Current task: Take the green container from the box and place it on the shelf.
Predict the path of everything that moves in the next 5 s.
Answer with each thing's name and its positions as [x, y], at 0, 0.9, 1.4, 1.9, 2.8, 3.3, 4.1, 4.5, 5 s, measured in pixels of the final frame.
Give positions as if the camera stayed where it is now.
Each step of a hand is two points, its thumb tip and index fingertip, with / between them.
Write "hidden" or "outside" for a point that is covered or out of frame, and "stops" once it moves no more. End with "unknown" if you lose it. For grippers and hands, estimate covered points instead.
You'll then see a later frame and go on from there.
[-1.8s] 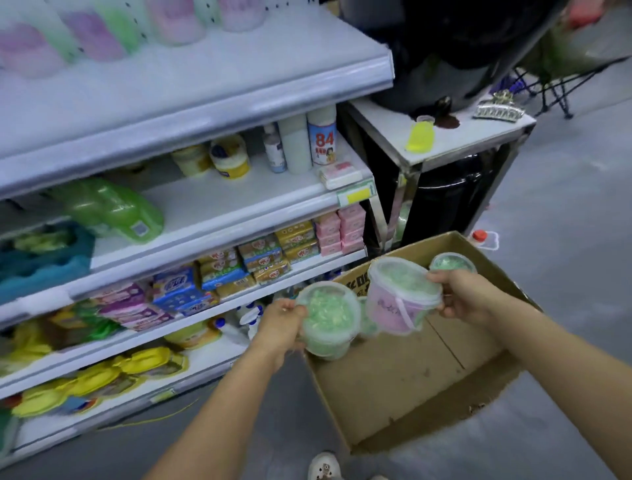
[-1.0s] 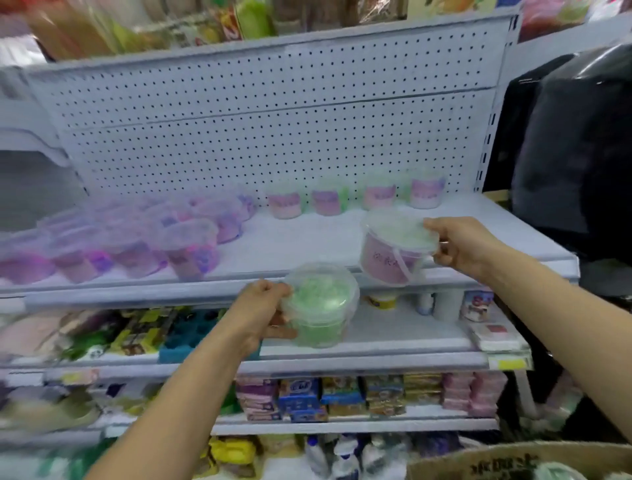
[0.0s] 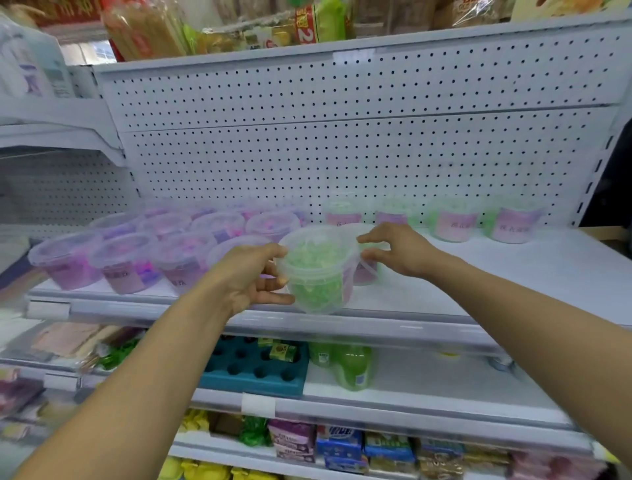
green pod tub with pink label: [319, 268] [395, 259] [430, 259] [421, 258] [398, 239] stops
green pod tub with pink label: [363, 255] [345, 253] [353, 243] [347, 241] [341, 241] stops
left hand: [288, 255]/[286, 259] [380, 225]/[381, 233] [354, 250]/[356, 232] [342, 236]/[351, 230] [610, 457]/[558, 384] outside outside outside [592, 465]/[590, 475]
right hand: [363, 252]/[358, 239] [420, 218]/[402, 245] [445, 228]/[448, 247] [425, 258]/[428, 237] outside outside outside outside outside

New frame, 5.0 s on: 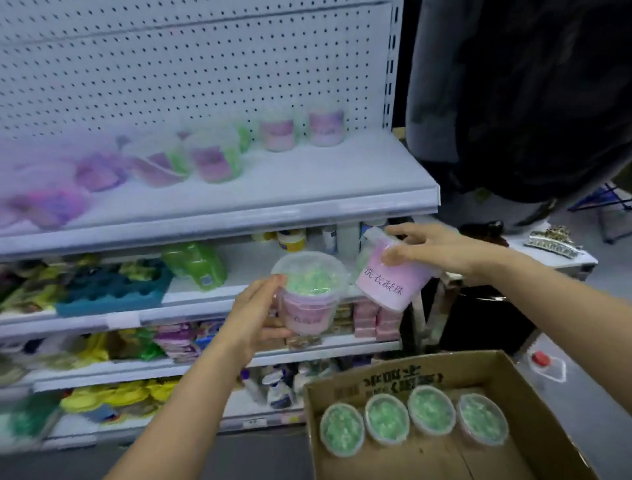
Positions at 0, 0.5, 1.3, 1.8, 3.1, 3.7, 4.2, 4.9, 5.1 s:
green pod tub with pink label: [310, 292] [201, 173] [218, 159] [326, 152] [331, 138] stops
green pod tub with pink label: [392, 271] [283, 146] [274, 142] [269, 140] [275, 141] stops
green pod tub with pink label: [387, 419] [387, 419] [387, 419] [387, 419] [387, 419] [387, 419] [386, 414] [374, 394] [356, 386]
green pod tub with pink label: [432, 410] [432, 410] [432, 410] [432, 410] [432, 410] [432, 410] [429, 405] [431, 384] [417, 366]
left hand: [285, 278]/[289, 285] [162, 147]/[173, 162] [186, 135]/[200, 149] [265, 151]/[257, 121] [366, 241]/[355, 207] [396, 408]/[380, 384] [386, 425]/[384, 438] [363, 393]/[363, 407] [343, 376]/[341, 386]
right hand: [381, 260]/[378, 233] [258, 141]/[277, 110] [212, 160]/[200, 129] [328, 149]/[326, 130] [416, 224]/[425, 196] [450, 422]/[460, 394] [441, 413]/[441, 428] [454, 379]/[453, 394] [443, 354]/[444, 369]

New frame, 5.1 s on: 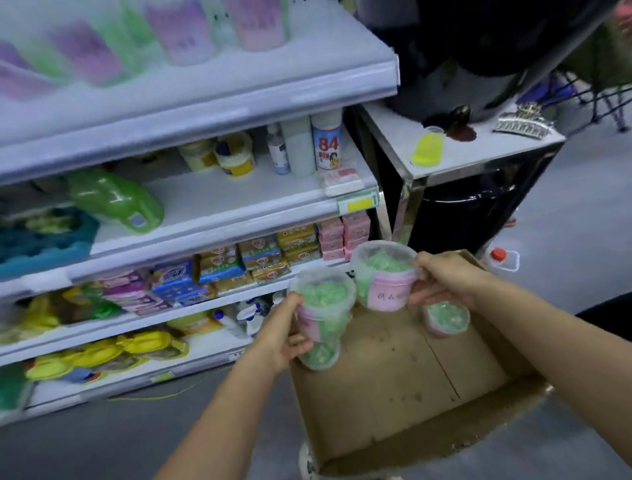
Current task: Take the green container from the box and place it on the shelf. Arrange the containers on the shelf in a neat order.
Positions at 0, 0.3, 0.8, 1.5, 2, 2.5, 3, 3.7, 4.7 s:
green pod tub with pink label: [323, 305] [246, 272] outside outside outside [60, 62] [78, 66] [72, 63] [72, 63]
green pod tub with pink label: [384, 275] [331, 232] [50, 53] outside outside outside outside outside outside
left hand: [307, 298]/[307, 308] [229, 268]/[236, 277] outside outside outside outside outside [86, 128]/[54, 70] [342, 332]/[321, 313]
right hand: [411, 258]/[412, 273] [366, 206]/[369, 223] [108, 19]/[117, 45] outside/[12, 67] outside [46, 8]/[82, 34] [68, 18]/[106, 48] [170, 146]/[181, 102] [432, 324]/[444, 292]

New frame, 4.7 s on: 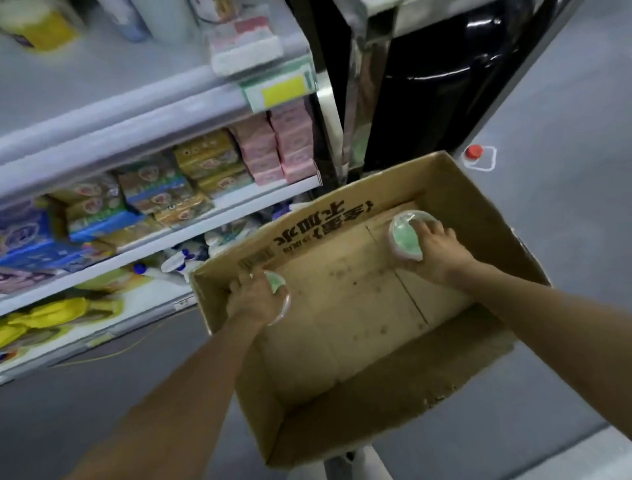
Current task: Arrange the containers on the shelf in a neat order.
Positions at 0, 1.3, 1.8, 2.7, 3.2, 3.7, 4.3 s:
green pod tub with pink label: [271, 296] [263, 282] outside hidden hidden hidden hidden
green pod tub with pink label: [412, 236] [333, 245] hidden hidden hidden hidden hidden
left hand: [286, 285]/[259, 263] [237, 271]/[224, 294] outside unknown
right hand: [401, 262]/[416, 217] [324, 234]/[326, 195] unknown

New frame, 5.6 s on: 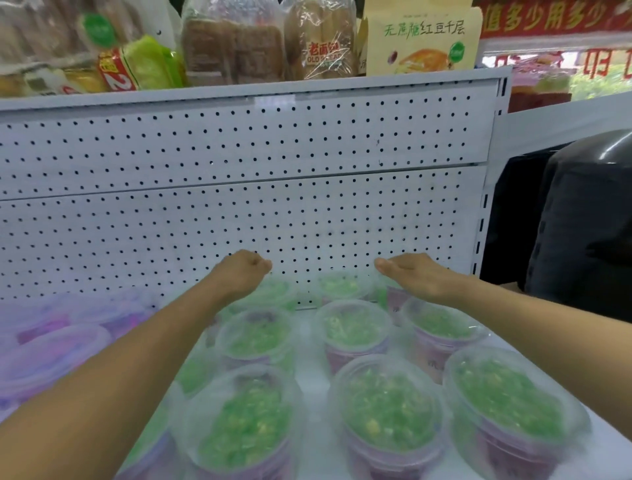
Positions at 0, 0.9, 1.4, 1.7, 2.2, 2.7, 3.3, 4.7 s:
green pod tub with pink label: [442, 335] [442, 335] [442, 335] [438, 325] [428, 324] stops
green pod tub with pink label: [242, 431] [242, 431] [242, 431] [242, 431] [242, 431] [242, 431] [242, 431] [234, 450]
green pod tub with pink label: [150, 443] [150, 443] [150, 443] [150, 443] [150, 443] [150, 443] [150, 443] [103, 475]
green pod tub with pink label: [512, 414] [512, 414] [512, 414] [512, 414] [512, 414] [498, 418] [495, 415] [501, 391]
green pod tub with pink label: [387, 419] [387, 419] [387, 419] [387, 419] [387, 419] [392, 436] [399, 453] outside
left hand: [269, 260]/[262, 273] [212, 295]/[195, 287] [275, 302]/[274, 292] [340, 348]/[343, 326] [350, 339]/[349, 324] [411, 476]/[390, 401] [388, 460]/[371, 397] [102, 413]/[135, 357]
right hand: [374, 256]/[394, 289] [316, 277]/[350, 294] [399, 269]/[396, 273] [446, 349]/[438, 318] [447, 328]/[440, 306] [542, 463]/[494, 389] [499, 444]/[474, 387] [228, 441]/[239, 393]

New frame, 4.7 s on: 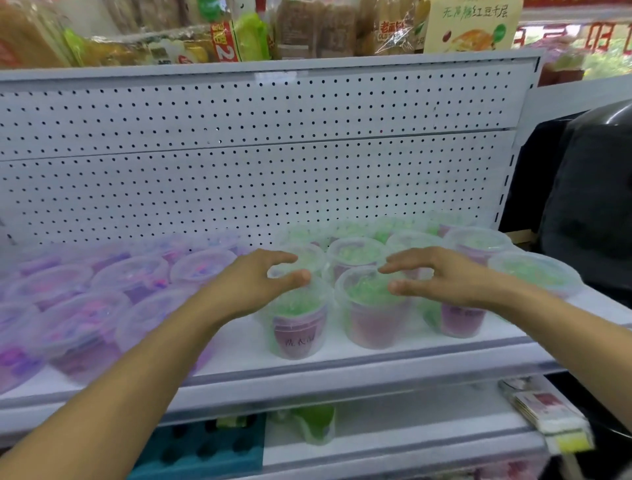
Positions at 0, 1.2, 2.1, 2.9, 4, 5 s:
green pod tub with pink label: [373, 307] [387, 308] [392, 307] [343, 299] stops
green pod tub with pink label: [534, 277] [534, 277] [529, 290] hidden hidden hidden
green pod tub with pink label: [457, 312] [459, 298] [458, 297] hidden hidden hidden
left hand: [310, 273]/[300, 253] [393, 315]/[386, 290] [400, 311]/[390, 290] [146, 241]/[149, 229] [81, 242]/[90, 235] [96, 278]/[107, 255]
right hand: [388, 289]/[378, 270] [478, 307]/[462, 289] [539, 304]/[528, 279] [237, 248]/[237, 236] [184, 230]/[198, 228] [184, 278]/[204, 254]

